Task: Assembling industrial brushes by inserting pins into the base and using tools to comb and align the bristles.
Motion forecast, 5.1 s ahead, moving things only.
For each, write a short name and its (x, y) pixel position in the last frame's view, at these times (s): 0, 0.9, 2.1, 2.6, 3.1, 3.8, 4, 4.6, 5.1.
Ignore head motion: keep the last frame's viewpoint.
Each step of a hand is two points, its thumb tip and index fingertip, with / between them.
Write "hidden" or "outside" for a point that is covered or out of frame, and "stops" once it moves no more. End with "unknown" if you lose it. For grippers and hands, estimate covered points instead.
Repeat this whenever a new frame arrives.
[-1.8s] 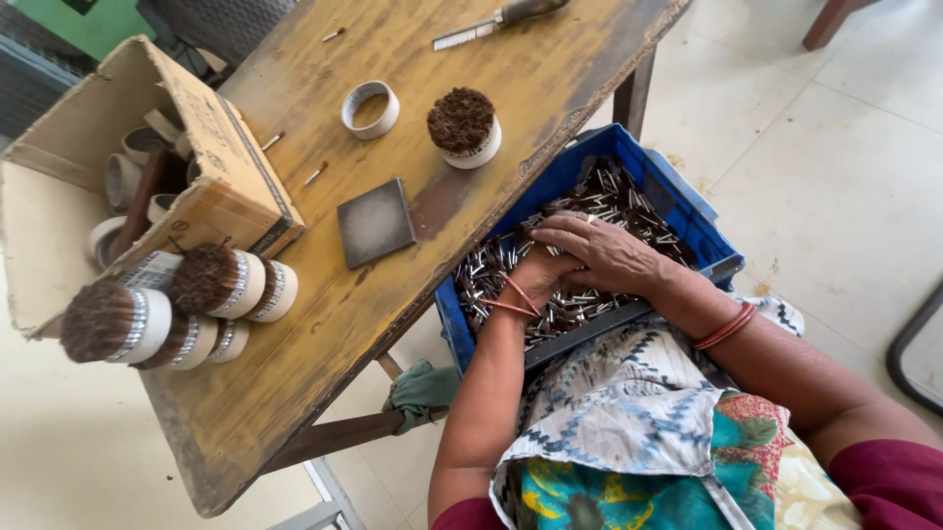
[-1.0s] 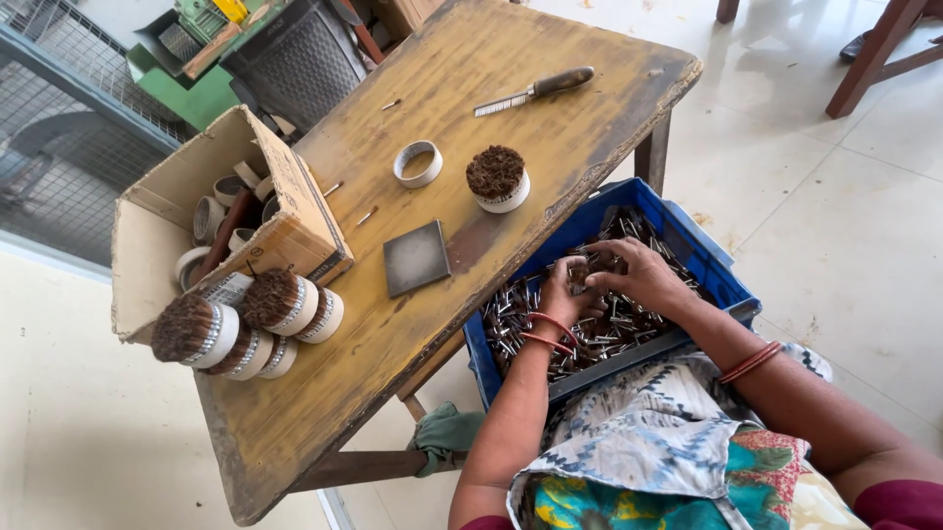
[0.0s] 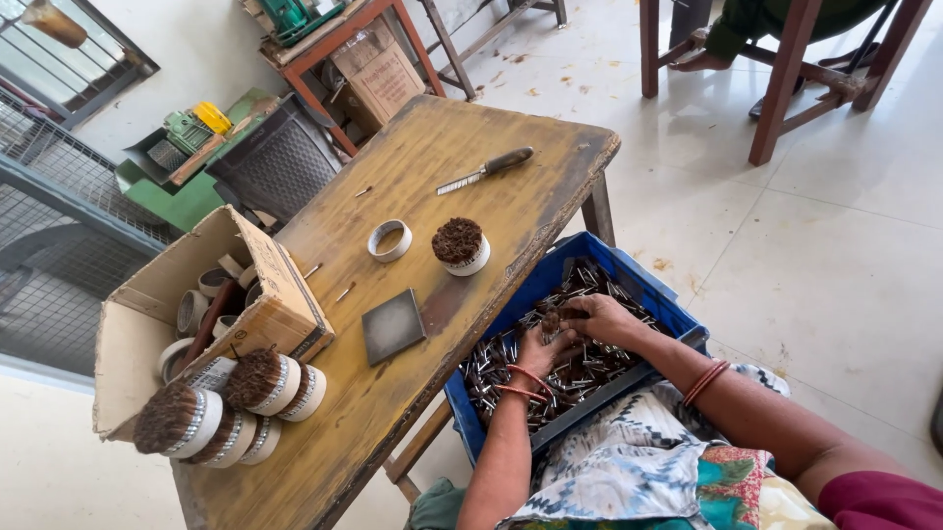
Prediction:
white ring packed with brown bristles: (461, 246) (461, 246) (458, 259) (453, 266) (458, 264) (458, 264) (452, 265) (450, 261) (453, 269)
bunch of small metal-tipped bristle tufts: (556, 322) (553, 318) (488, 220) stops
left hand: (573, 334)/(572, 321) (563, 332)/(558, 328) (490, 285)/(417, 235) (487, 289)/(418, 238) (492, 290)/(428, 235) (489, 290)/(426, 235) (485, 285)/(414, 234) (481, 278)/(398, 239) (489, 283)/(416, 233)
right hand: (564, 326)/(562, 313) (569, 317)/(568, 309) (520, 304)/(513, 298) (483, 280)/(460, 277) (480, 275)/(463, 268) (481, 283)/(476, 282) (457, 270)/(432, 236) (477, 206)/(472, 186) (460, 318)/(434, 250)

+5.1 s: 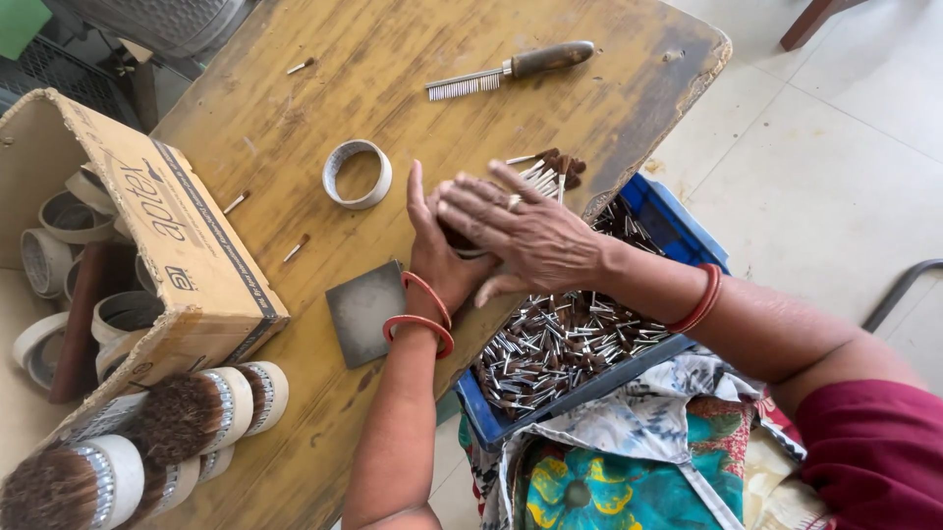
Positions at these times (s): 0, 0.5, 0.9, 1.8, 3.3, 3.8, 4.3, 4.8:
white ring packed with brown bristles: (466, 227) (464, 215) (467, 224) (452, 212) (475, 221) (476, 222) (466, 218) (459, 229)
single metal-tipped bristle tuft: (523, 213) (523, 213) (515, 212) (502, 210) hidden hidden hidden hidden
left hand: (514, 248)/(408, 164) (506, 244)/(392, 173) (511, 247)/(400, 168) (500, 235)/(391, 169) (516, 253)/(461, 177) (514, 257)/(446, 170) (514, 256)/(424, 166) (511, 248)/(398, 166)
right hand: (481, 311)/(443, 205) (504, 195)/(502, 87) (476, 288)/(442, 157) (514, 214)/(511, 204) (567, 227)/(571, 210) (524, 236)/(499, 227) (500, 254)/(492, 247) (473, 296)/(429, 200)

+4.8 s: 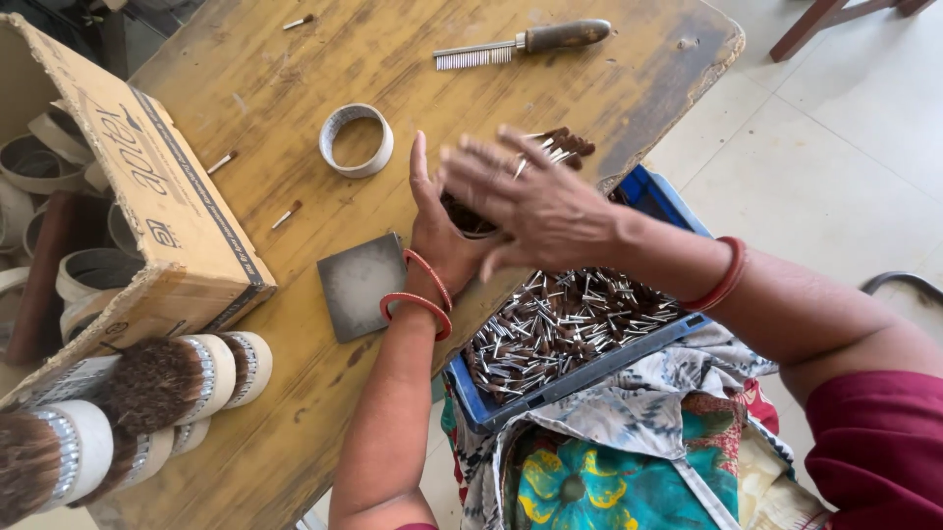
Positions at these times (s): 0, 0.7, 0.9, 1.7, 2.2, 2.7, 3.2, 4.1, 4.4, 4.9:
white ring packed with brown bristles: (469, 209) (472, 196) (480, 201) (468, 205) (480, 213) (483, 238) (492, 232) (484, 221) (493, 232) (473, 204)
left hand: (520, 234)/(413, 136) (516, 236)/(423, 139) (519, 238)/(421, 138) (518, 240)/(414, 136) (485, 250)/(447, 176) (471, 273)/(431, 209) (495, 239)/(438, 153) (502, 261)/(470, 177) (527, 277)/(429, 164) (511, 249)/(404, 166)
right hand: (479, 279)/(444, 176) (508, 225)/(480, 148) (526, 224)/(490, 155) (478, 269)/(446, 173) (504, 253)/(466, 153) (512, 260)/(482, 180) (535, 234)/(510, 188) (524, 265)/(476, 234) (525, 272)/(520, 166) (488, 247)/(476, 128)

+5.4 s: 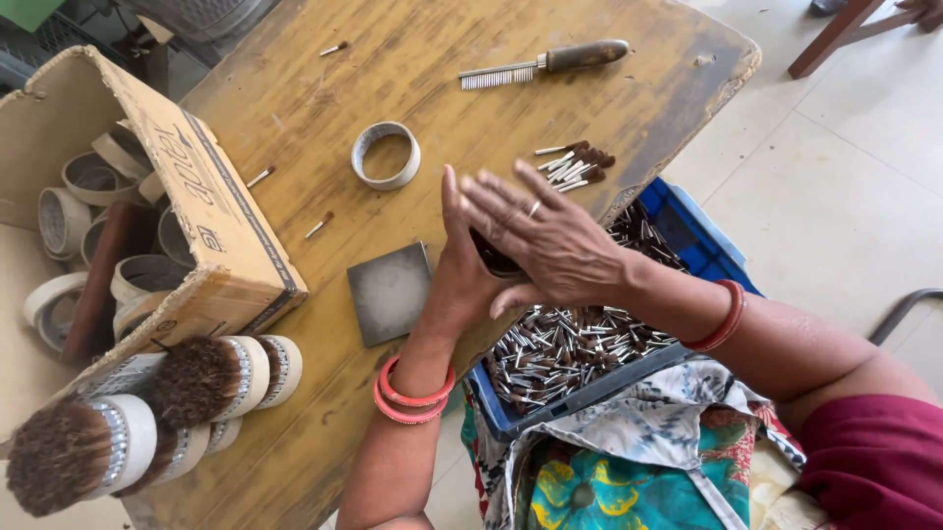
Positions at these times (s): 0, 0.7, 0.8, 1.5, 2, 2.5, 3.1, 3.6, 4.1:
white ring packed with brown bristles: (500, 244) (491, 240) (490, 245) (488, 267) (481, 243) (472, 261) (452, 270) (464, 247) (462, 265)
left hand: (548, 271)/(438, 172) (539, 267)/(419, 182) (531, 268)/(422, 182) (497, 304)/(449, 234) (482, 282)/(454, 216) (464, 304)/(442, 227) (456, 282)/(438, 227) (464, 290)/(432, 228) (449, 287)/(433, 204)
right hand: (495, 322)/(464, 200) (494, 305)/(463, 188) (495, 298)/(464, 193) (517, 313)/(468, 216) (511, 281)/(473, 202) (509, 300)/(450, 226) (482, 305)/(431, 225) (506, 265)/(461, 203) (493, 304)/(442, 223)

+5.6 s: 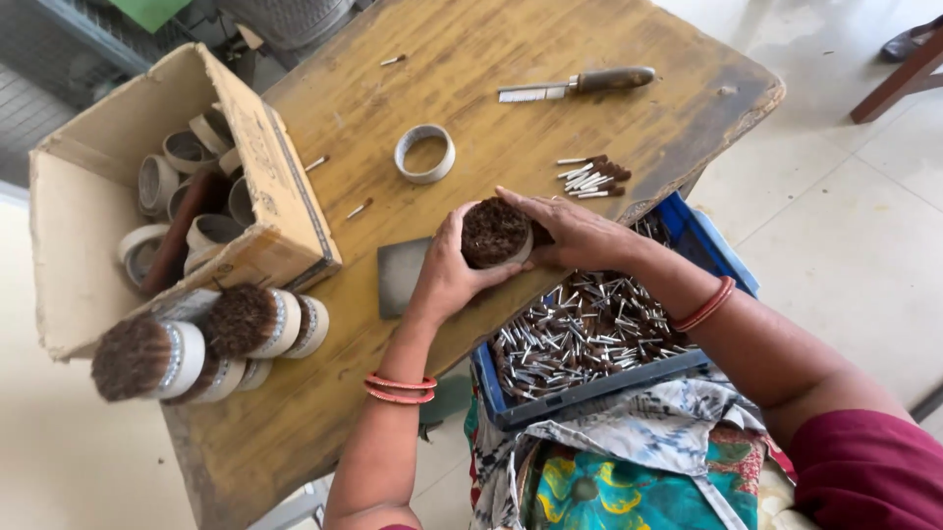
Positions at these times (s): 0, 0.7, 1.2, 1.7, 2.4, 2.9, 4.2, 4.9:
white ring packed with brown bristles: (497, 236) (433, 261) (444, 299) (518, 320) (518, 320) (434, 305) (406, 291) (413, 309)
blue plastic crate of bristle tufts: (607, 314) (614, 305) (644, 301) (656, 323) (661, 318) (651, 297) (638, 292) (642, 290)
left hand: (520, 276)/(480, 205) (447, 266)/(393, 235) (467, 284)/(389, 244) (548, 290)/(513, 247) (659, 236)/(624, 166) (441, 294)/(338, 257) (421, 277)/(350, 247) (436, 284)/(369, 236)
right hand: (529, 266)/(500, 187) (559, 265)/(552, 228) (583, 237)/(593, 200) (636, 233)/(640, 202) (659, 223)/(664, 200) (642, 218)/(650, 193) (638, 215)/(645, 189) (642, 205)/(650, 181)

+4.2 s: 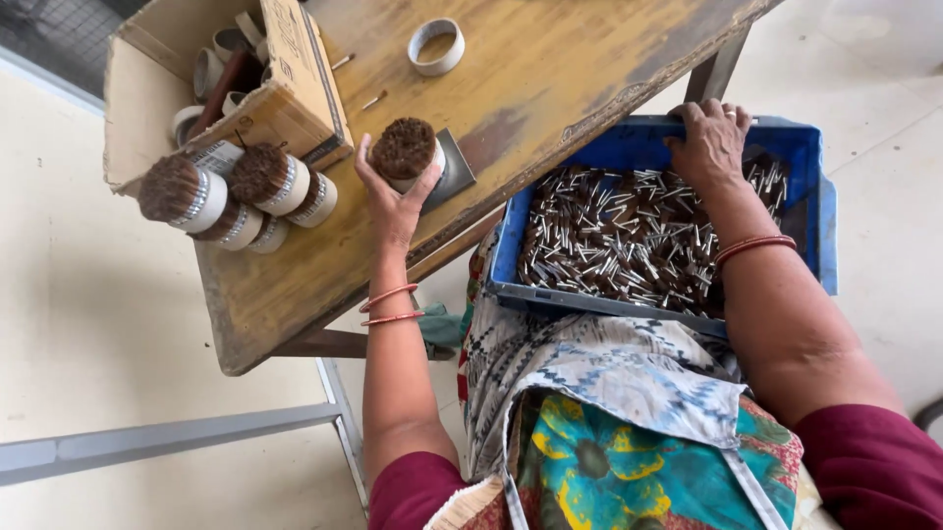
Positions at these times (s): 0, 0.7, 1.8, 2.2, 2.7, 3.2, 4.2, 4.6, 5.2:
white ring packed with brown bristles: (407, 155) (408, 156) (422, 156) (430, 159) (409, 137) (410, 159) (422, 153) (441, 161) (431, 150)
left hand: (431, 171)/(369, 141) (444, 177)/(382, 116) (453, 189)/(397, 122) (447, 177)/(378, 144) (356, 151)/(310, 122) (438, 169)/(373, 138) (441, 164)/(387, 141) (463, 182)/(407, 138) (434, 156)/(380, 127)

